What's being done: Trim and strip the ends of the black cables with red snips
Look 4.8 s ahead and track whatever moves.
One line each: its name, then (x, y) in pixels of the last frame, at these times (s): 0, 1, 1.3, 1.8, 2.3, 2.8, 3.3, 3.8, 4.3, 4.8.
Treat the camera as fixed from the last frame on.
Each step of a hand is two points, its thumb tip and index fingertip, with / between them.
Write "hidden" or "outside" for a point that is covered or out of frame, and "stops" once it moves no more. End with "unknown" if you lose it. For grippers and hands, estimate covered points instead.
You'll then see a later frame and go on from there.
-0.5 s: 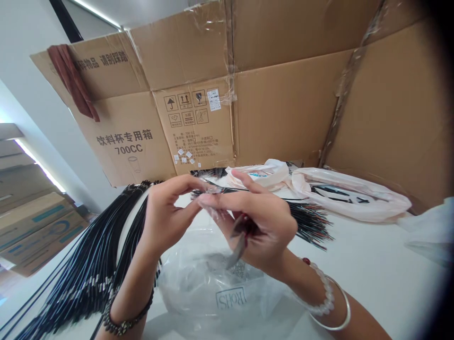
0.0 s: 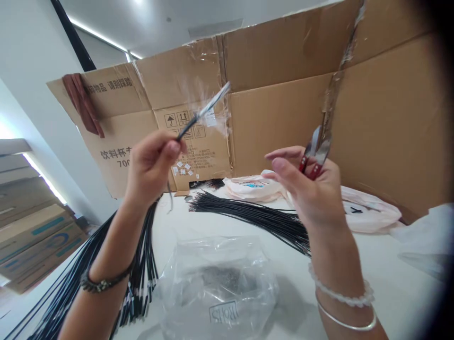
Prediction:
red-handled snips: (314, 159) outside (238, 274) (248, 271) (219, 286) (208, 293) (212, 298) stops
black cable: (182, 134) (128, 244) (131, 249) (137, 246) (145, 243) (148, 232) (148, 232) (151, 230) stops
clear RoHS plastic bag: (216, 288) (220, 282) (209, 331) stops
left hand: (178, 144)/(189, 152) (180, 263)/(183, 269) (180, 273)/(185, 278) (183, 273)/(186, 276) (185, 276)/(184, 284) (182, 266)/(175, 280) (184, 270)/(176, 282) (187, 267)/(179, 280) (182, 267)/(180, 281) (177, 263)/(177, 277)
right hand: (268, 160)/(262, 160) (256, 321)/(246, 326) (249, 278)/(248, 287) (239, 286)/(242, 271) (221, 281)/(226, 290) (216, 295)/(217, 291) (221, 293)/(221, 295) (225, 289)/(220, 296) (224, 299)/(223, 301) (224, 294)/(224, 300)

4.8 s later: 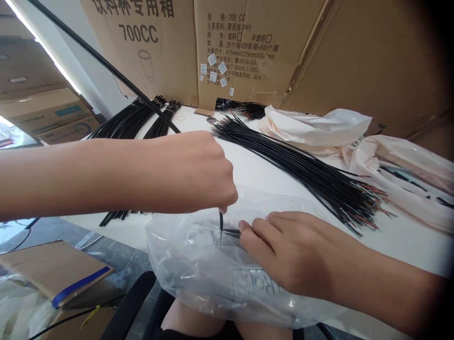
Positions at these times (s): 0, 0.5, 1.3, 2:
left hand: (198, 181)/(197, 198) (205, 189)/(203, 202) unknown

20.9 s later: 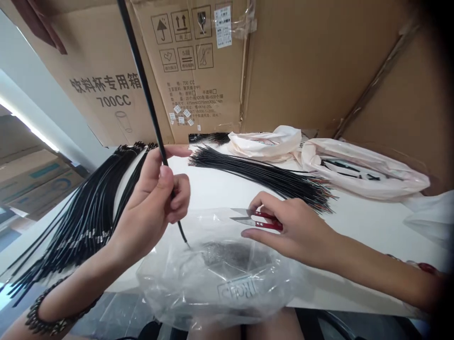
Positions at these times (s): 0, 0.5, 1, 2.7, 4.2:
red-handled snips: (259, 221) outside (233, 250) (231, 187) (231, 194)
black cable: (162, 151) (144, 160) (193, 93) (216, 173) hidden
clear RoHS plastic bag: (220, 266) (222, 274) (236, 214) (221, 191) (221, 191)
left hand: (168, 162)/(183, 157) (159, 188)/(176, 202) (205, 112)/(214, 134) (203, 136)/(207, 138) unknown
right hand: (244, 237)/(251, 224) (265, 330)/(256, 323) (255, 238)/(247, 248) (234, 179)/(246, 193) (240, 193)/(246, 197)

